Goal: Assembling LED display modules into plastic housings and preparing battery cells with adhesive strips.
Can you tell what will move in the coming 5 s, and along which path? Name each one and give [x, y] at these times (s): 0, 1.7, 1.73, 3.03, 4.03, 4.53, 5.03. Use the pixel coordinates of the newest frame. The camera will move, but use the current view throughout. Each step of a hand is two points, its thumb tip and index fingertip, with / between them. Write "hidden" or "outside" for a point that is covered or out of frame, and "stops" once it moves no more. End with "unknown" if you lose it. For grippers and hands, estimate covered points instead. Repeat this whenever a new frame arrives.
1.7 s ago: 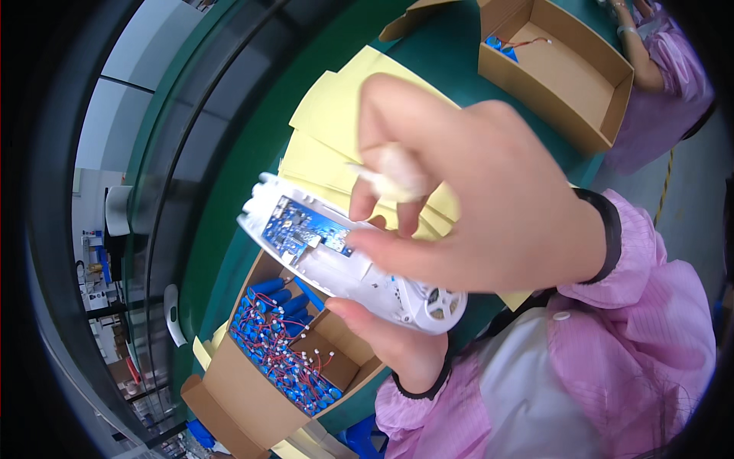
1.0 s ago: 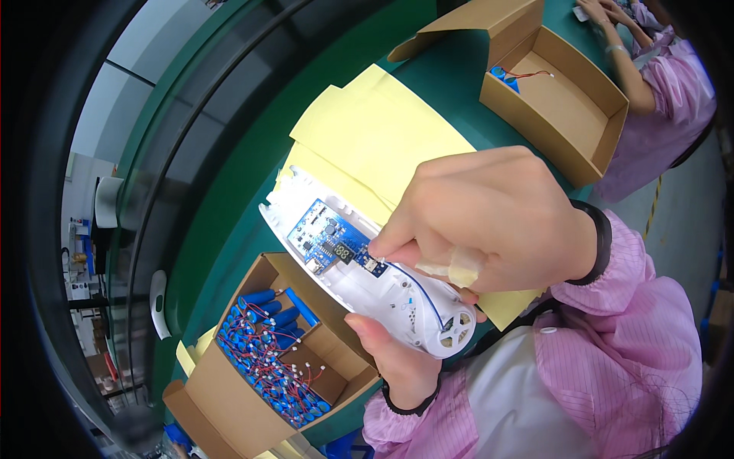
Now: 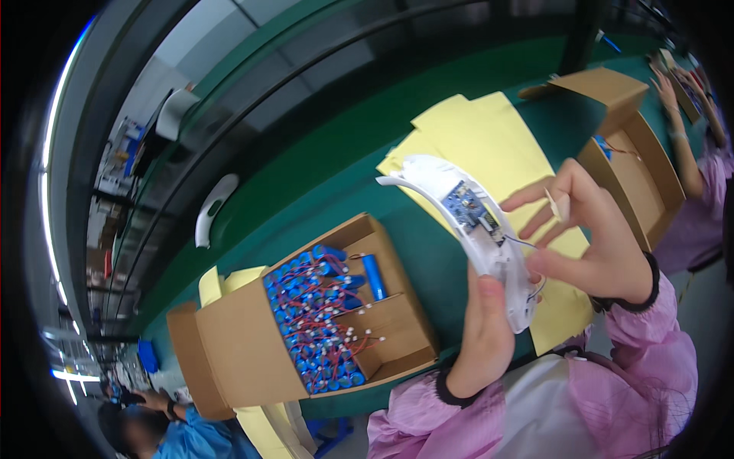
white plastic housing with circuit board: [482, 229] [416, 77] stops
white plastic housing with circuit board: [213, 207] [213, 207] [213, 207] [392, 343] [487, 333] [483, 333] [481, 337]
left hand: [478, 273]/[496, 243] outside outside [317, 406]/[319, 292] [467, 386]/[407, 282] [452, 378]/[405, 286] [428, 392]/[385, 285]
right hand: [525, 268]/[560, 215] [324, 137]/[308, 110] [317, 143]/[301, 116] [511, 297]/[499, 320] [516, 311]/[503, 246] [524, 337]/[512, 266] [508, 302]/[562, 293]

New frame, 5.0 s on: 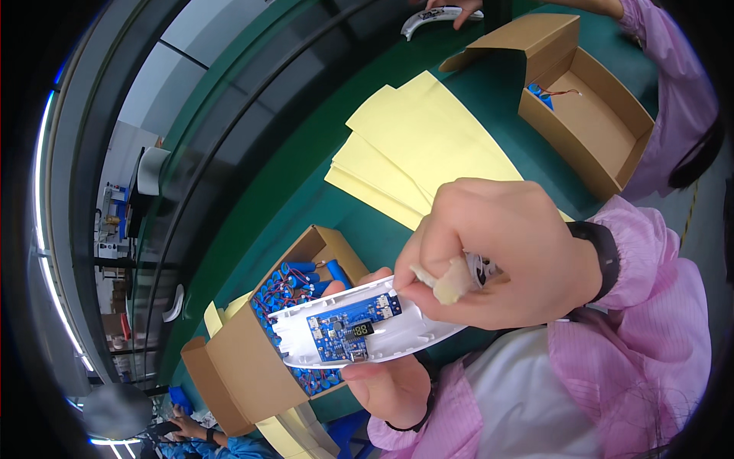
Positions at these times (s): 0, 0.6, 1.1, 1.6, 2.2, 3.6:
white plastic housing with circuit board: [376, 322] [368, 334] [356, 339] [356, 334] [356, 325] [401, 319]
left hand: [344, 375]/[327, 286] [348, 384]/[321, 296] [372, 378]/[313, 297] [349, 374]/[318, 288] [333, 357]/[320, 287] [333, 324]/[352, 274]
right hand: [410, 285]/[452, 270] [409, 294]/[460, 301] [412, 286]/[433, 290] [424, 287]/[442, 293] [427, 285]/[438, 287] [457, 323]/[466, 311]

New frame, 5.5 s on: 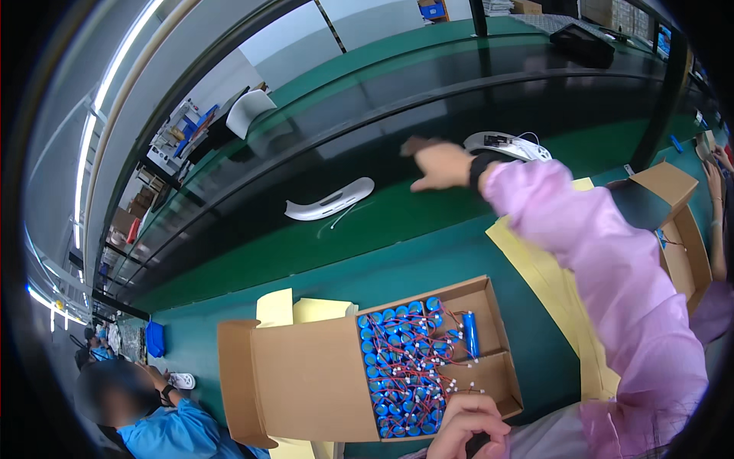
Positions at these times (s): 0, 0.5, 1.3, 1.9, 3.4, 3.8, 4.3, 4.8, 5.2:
white plastic housing with circuit board: [331, 203] [384, 196] [543, 439] [587, 451] [555, 409] [559, 410] [550, 405] [568, 406] [568, 405]
left hand: [498, 443]/[495, 422] [481, 435]/[477, 407] outside/[494, 398] outside/[512, 396] [534, 433]/[502, 376] [539, 438]/[501, 378] [496, 447]/[467, 393] [551, 432]/[503, 374] [549, 426]/[509, 379]
right hand: [421, 187]/[408, 151] [383, 189]/[374, 176] [587, 383]/[581, 334] [579, 388]/[587, 325] [571, 404]/[591, 398] [573, 392]/[592, 394] [567, 384]/[604, 385] [577, 379]/[595, 385] [584, 380]/[594, 383]

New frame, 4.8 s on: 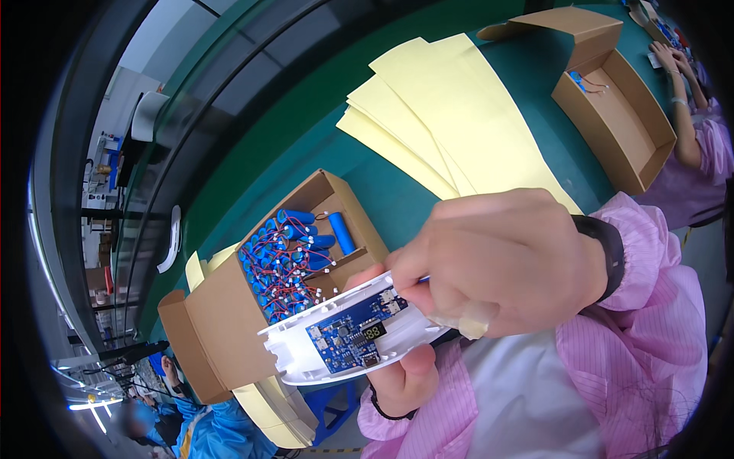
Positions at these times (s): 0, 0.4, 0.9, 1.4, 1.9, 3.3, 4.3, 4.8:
white plastic housing with circuit board: [367, 326] [367, 324] [344, 293] [335, 52] [345, 38] [350, 36] outside outside
blue battery cell with wire lead: [342, 234] [342, 234] [342, 234] [342, 234] [342, 234] hidden [472, 278] [501, 280]
left hand: [417, 354]/[360, 276] [422, 344]/[369, 280] [370, 355]/[332, 262] [404, 337]/[394, 308] [414, 336]/[406, 312] [357, 330]/[360, 293] [496, 278]/[487, 254] [523, 275]/[501, 248]
right hand: [427, 277]/[452, 288] [435, 278]/[438, 285] [433, 287]/[405, 233] [359, 66]/[348, 32] [324, 223]/[322, 216] [370, 44]/[360, 17] [520, 160]/[489, 136] [567, 246]/[545, 237]

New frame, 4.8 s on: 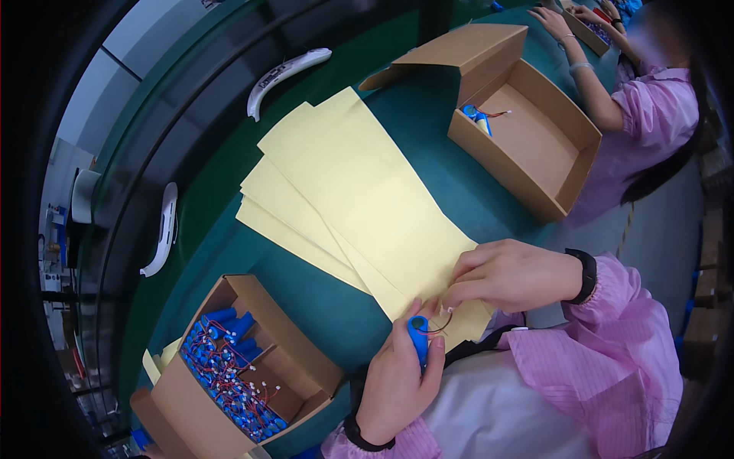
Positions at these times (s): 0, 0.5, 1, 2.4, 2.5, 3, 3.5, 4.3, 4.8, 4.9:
white plastic housing with circuit board: [165, 231] [165, 231] [165, 231] [165, 231] [165, 231] [165, 231] [165, 231] [169, 132] [284, 327] [293, 349]
blue battery cell with wire lead: [420, 342] [428, 338] [425, 338] [387, 318] [382, 321] [469, 295] [501, 148] hidden hidden hidden
yellow adhesive strip: hidden hidden hidden [393, 317] [388, 334] [464, 293] hidden hidden hidden hidden
left hand: [436, 340]/[411, 315] [443, 344]/[419, 315] [440, 343]/[419, 316] [384, 325]/[357, 284] [368, 322]/[374, 273] [438, 327]/[383, 271] [418, 349]/[389, 287] [339, 333]/[299, 291] [303, 415]/[297, 308] [285, 418]/[309, 294]
right hand: [480, 299]/[451, 302] [482, 298]/[465, 299] [483, 302]/[474, 299] [408, 328]/[430, 262] [405, 337]/[421, 263] [496, 282]/[533, 220] [519, 141]/[519, 95] [204, 67]/[222, 71] [215, 300]/[274, 315] [230, 318]/[276, 323]

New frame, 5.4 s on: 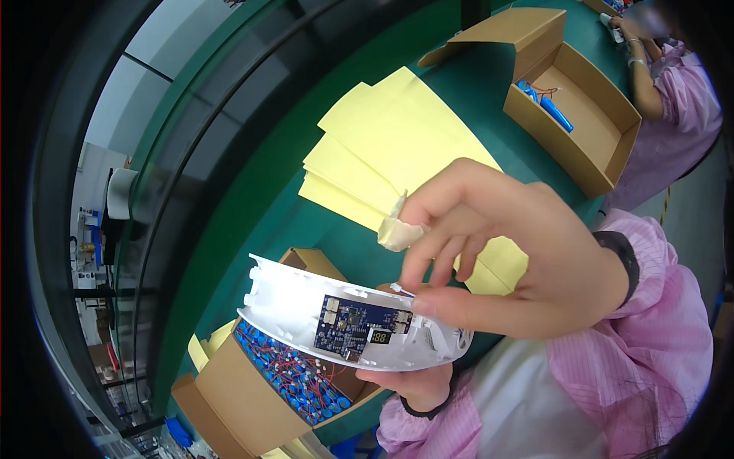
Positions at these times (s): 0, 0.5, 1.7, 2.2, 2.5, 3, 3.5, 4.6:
white plastic housing with circuit board: [353, 319] [350, 323] [348, 319] [356, 315] [358, 312] [357, 316] [359, 310] [231, 145]
left hand: [337, 379]/[336, 291] [335, 375]/[350, 286] [329, 375]/[363, 280] [332, 367]/[353, 279] [330, 363]/[353, 275] [333, 362]/[347, 285] [329, 352]/[335, 283] [408, 340]/[445, 323]
right hand: [432, 300]/[410, 222] [423, 319]/[407, 239] [411, 318]/[412, 320] [403, 311]/[416, 310] [400, 309]/[413, 306] [402, 321]/[406, 308] [401, 311]/[395, 294] [278, 260]/[269, 242]

